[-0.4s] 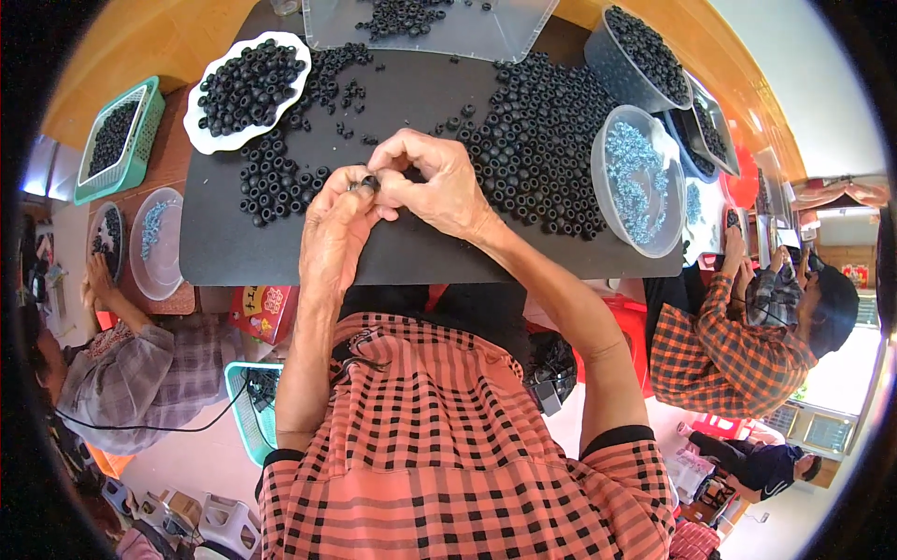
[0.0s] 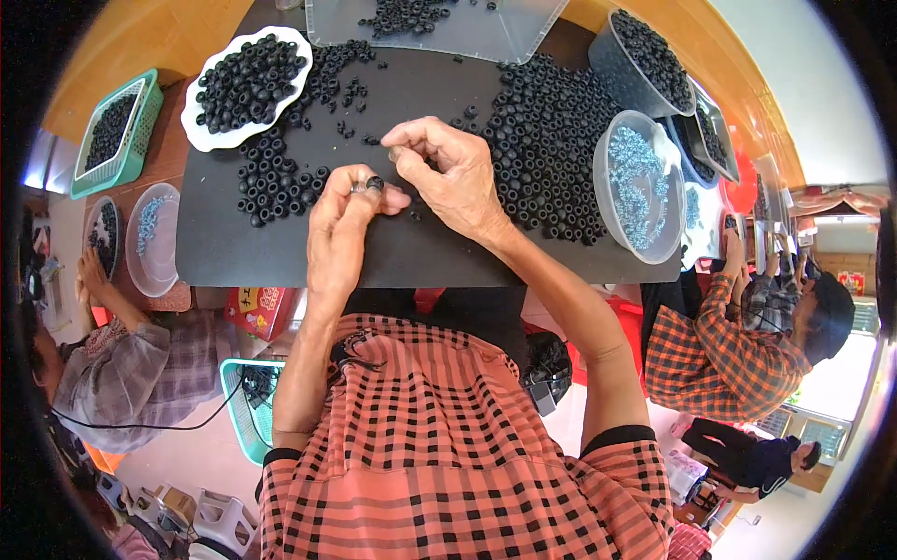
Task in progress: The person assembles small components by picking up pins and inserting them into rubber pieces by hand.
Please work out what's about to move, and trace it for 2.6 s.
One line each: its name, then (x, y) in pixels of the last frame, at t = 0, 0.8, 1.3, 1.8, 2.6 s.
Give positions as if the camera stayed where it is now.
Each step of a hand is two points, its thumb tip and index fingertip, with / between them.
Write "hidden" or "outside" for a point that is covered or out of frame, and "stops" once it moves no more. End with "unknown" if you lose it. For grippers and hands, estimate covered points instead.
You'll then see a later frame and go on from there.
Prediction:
small black rubber piece: (374, 185) (344, 148) (342, 208) (375, 203) (357, 195)
left hand: (369, 187)/(379, 181) (339, 158)/(342, 137) (334, 216)/(341, 197) (373, 210)/(380, 193) (352, 202)/(362, 188)
right hand: (395, 158)/(391, 150) (417, 160)/(412, 144) (397, 199)/(385, 187) (386, 197)/(387, 188) (434, 192)/(428, 179)

